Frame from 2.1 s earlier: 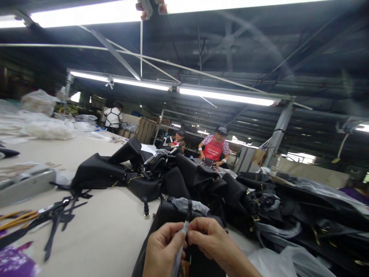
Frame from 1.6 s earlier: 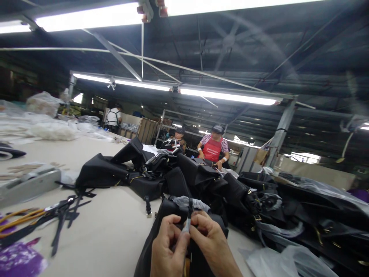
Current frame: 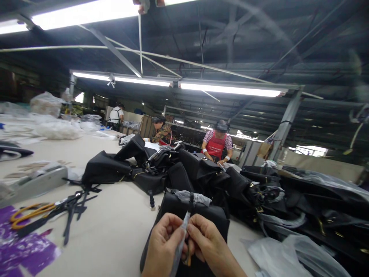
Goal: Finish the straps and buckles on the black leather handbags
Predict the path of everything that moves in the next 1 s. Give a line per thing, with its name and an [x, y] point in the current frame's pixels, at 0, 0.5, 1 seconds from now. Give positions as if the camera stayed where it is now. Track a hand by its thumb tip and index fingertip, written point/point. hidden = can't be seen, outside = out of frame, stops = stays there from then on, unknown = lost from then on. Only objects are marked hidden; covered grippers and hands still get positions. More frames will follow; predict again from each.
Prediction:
translucent plastic wrapping strip: [180, 245] [180, 248] [179, 254]
right hand: [187, 221]/[189, 235] [197, 216]/[185, 229] [185, 222]/[188, 234]

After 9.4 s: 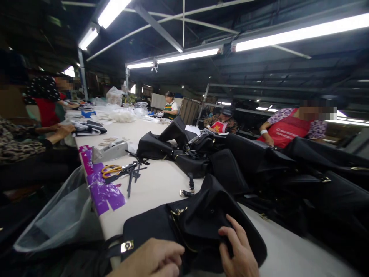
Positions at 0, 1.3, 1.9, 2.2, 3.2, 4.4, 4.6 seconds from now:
right hand: [225, 238]/[219, 233] [219, 229]/[213, 229] [218, 229]/[214, 230] [218, 229]/[213, 230] [169, 217]/[167, 220] stops

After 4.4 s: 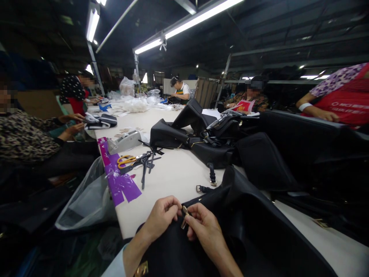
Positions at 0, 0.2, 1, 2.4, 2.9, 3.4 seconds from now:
black leather handbag with gold clasp: [228, 235] [227, 234] [228, 234] [218, 236] [217, 227] [220, 230]
left hand: [180, 208]/[182, 212] [181, 211]/[182, 216] [122, 180]/[120, 173] [129, 252]/[137, 244] unknown

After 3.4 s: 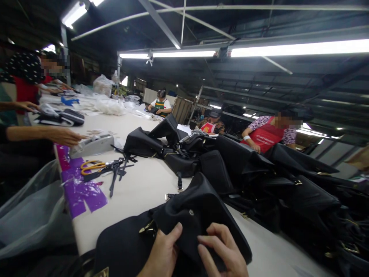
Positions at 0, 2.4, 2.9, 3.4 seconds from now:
black leather handbag with gold clasp: [182, 229] [189, 239] [185, 239] [200, 224]
left hand: [183, 221]/[181, 209] outside/[35, 253] outside/[90, 271] [111, 247]/[126, 239]

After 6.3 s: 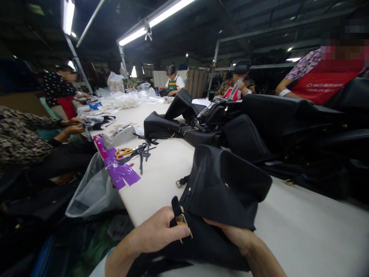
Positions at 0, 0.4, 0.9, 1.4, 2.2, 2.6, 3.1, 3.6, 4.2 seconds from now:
black leather handbag with gold clasp: [219, 206] [219, 207] [221, 203] [220, 203] [222, 202] [222, 198] [222, 200] [223, 200] [224, 202]
left hand: [191, 232]/[188, 236] [187, 237]/[189, 239] [187, 227]/[174, 231] [176, 225]/[177, 232] [174, 228]/[178, 232] [173, 222]/[181, 229] [174, 218]/[177, 229] [173, 219]/[179, 227] [173, 216]/[181, 222]

